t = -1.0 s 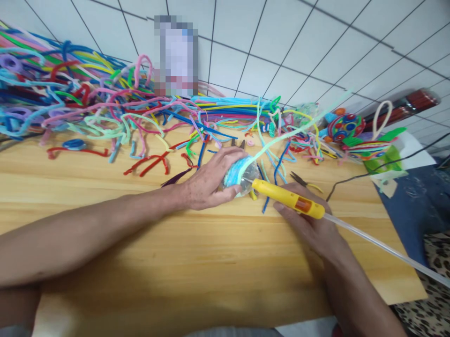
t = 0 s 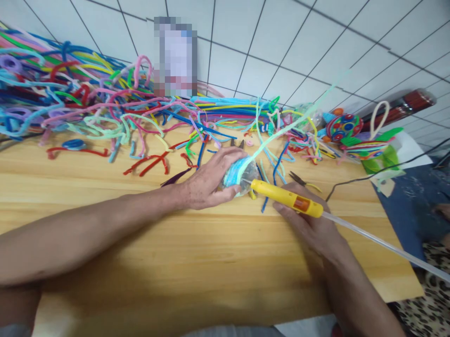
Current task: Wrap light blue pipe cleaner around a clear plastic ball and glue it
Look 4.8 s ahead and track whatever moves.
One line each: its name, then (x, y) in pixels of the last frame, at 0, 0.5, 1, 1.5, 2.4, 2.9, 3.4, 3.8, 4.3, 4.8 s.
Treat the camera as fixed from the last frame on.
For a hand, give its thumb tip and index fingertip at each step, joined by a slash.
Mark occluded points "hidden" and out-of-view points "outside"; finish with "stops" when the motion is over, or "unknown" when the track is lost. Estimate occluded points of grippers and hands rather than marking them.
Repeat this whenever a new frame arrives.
yellow hot glue gun: (289, 199) (289, 199) (288, 201) (289, 200) (290, 198) (355, 175) (352, 185) (349, 188) stops
long light green pipe cleaner: (290, 127) (291, 131) (291, 134) (290, 135) (296, 133) (294, 139) (294, 140) (299, 149) (317, 150) (325, 170)
right hand: (277, 201)/(276, 205) (276, 202)/(277, 205) (276, 203)/(276, 207) (276, 202)/(276, 207) (276, 201)/(279, 204) (329, 180)/(329, 178) (339, 198)/(351, 205) (271, 189)/(275, 174) (247, 173)/(254, 173) (251, 173)/(256, 175)

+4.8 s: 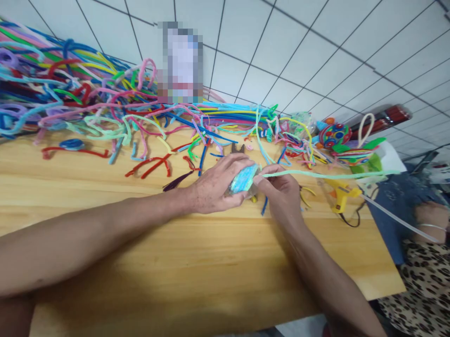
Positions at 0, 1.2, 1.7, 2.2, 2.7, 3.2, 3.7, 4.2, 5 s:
long light green pipe cleaner: (323, 176) (336, 180) (324, 173) (297, 154) (266, 151) (254, 149) (253, 145) stops
left hand: (242, 193)/(257, 166) (243, 194)/(258, 168) (243, 192)/(257, 169) (241, 195)/(257, 170) (239, 195)/(265, 175) (241, 194)/(261, 174) (242, 190)/(259, 168) stops
right hand: (254, 177)/(258, 179) (253, 178)/(256, 179) (251, 177)/(256, 177) (251, 172)/(260, 177) (250, 174)/(262, 164) (253, 172)/(254, 164) (245, 194)/(248, 161) (243, 194)/(247, 160) (241, 196)/(248, 162)

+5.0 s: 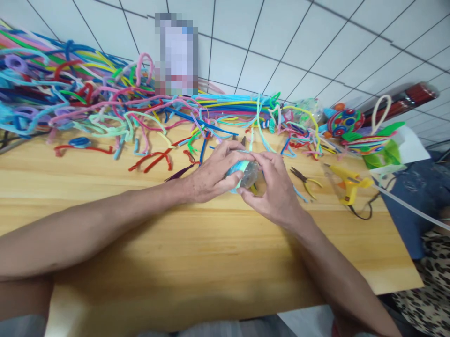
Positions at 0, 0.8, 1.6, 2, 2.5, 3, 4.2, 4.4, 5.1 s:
right hand: (242, 188)/(246, 153) (241, 187)/(245, 152) (241, 189)/(246, 151) (242, 191)/(247, 153) (241, 192)/(246, 156) (242, 190)/(249, 153) (241, 205)/(243, 182) (241, 205)/(242, 184) (241, 204)/(239, 184)

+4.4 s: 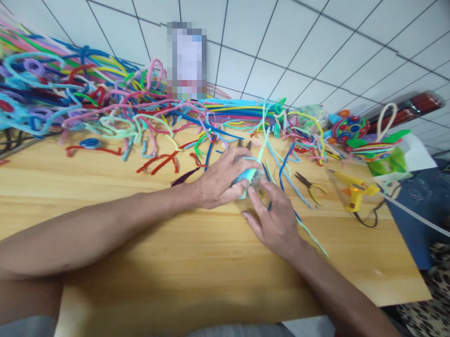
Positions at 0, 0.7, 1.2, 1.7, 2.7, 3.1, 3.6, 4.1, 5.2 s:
left hand: (247, 184)/(262, 170) (247, 183)/(262, 170) (246, 181)/(262, 168) (247, 179)/(262, 168) (247, 176)/(261, 164) stops
right hand: (246, 209)/(249, 189) (246, 208)/(246, 188) (247, 207)/(246, 189) (244, 208)/(246, 187) (242, 208)/(247, 187) (240, 209)/(247, 186) (243, 211)/(257, 187) (239, 213)/(258, 178) (242, 207)/(252, 179)

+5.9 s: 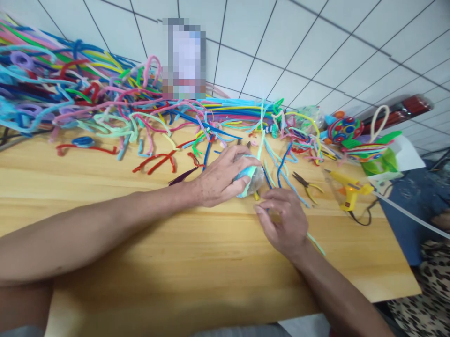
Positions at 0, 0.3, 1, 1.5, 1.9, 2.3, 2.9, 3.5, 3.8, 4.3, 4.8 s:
right hand: (256, 205)/(257, 201) (276, 196)/(268, 206) (273, 196)/(267, 188) (241, 208)/(254, 179) (242, 205)/(249, 180) (239, 210)/(253, 181) (237, 210)/(254, 181) (267, 198)/(270, 196) (272, 196)/(270, 200) (273, 194)/(273, 200) (257, 189)/(255, 192)

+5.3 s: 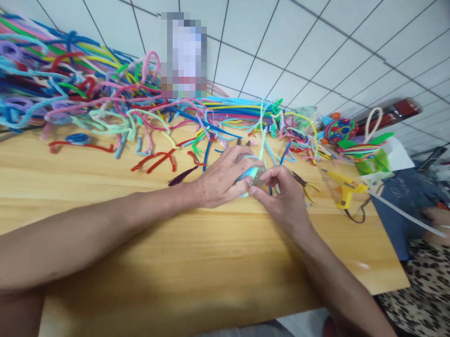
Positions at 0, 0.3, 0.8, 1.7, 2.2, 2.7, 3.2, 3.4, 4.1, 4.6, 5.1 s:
long light green pipe cleaner: (263, 140) (265, 141) (267, 141) (294, 152) (304, 166) (307, 158) (306, 164) (308, 164) (318, 169) (323, 174) (330, 179)
left hand: (249, 181)/(263, 169) (249, 182)/(265, 169) (249, 183)/(264, 170) (246, 190)/(265, 181) (247, 193)/(262, 173) (251, 193)/(265, 165) (251, 194)/(260, 170) (252, 189)/(264, 169) (253, 195)/(270, 166) (254, 194)/(273, 169) (247, 199)/(273, 170)
right hand: (251, 183)/(260, 181) (247, 187)/(261, 163) (249, 186)/(257, 161) (266, 175)/(264, 170) (259, 177)/(265, 179) (264, 177)/(267, 176) (260, 179)/(265, 180) (259, 180)/(265, 179) (259, 181)/(265, 181) stops

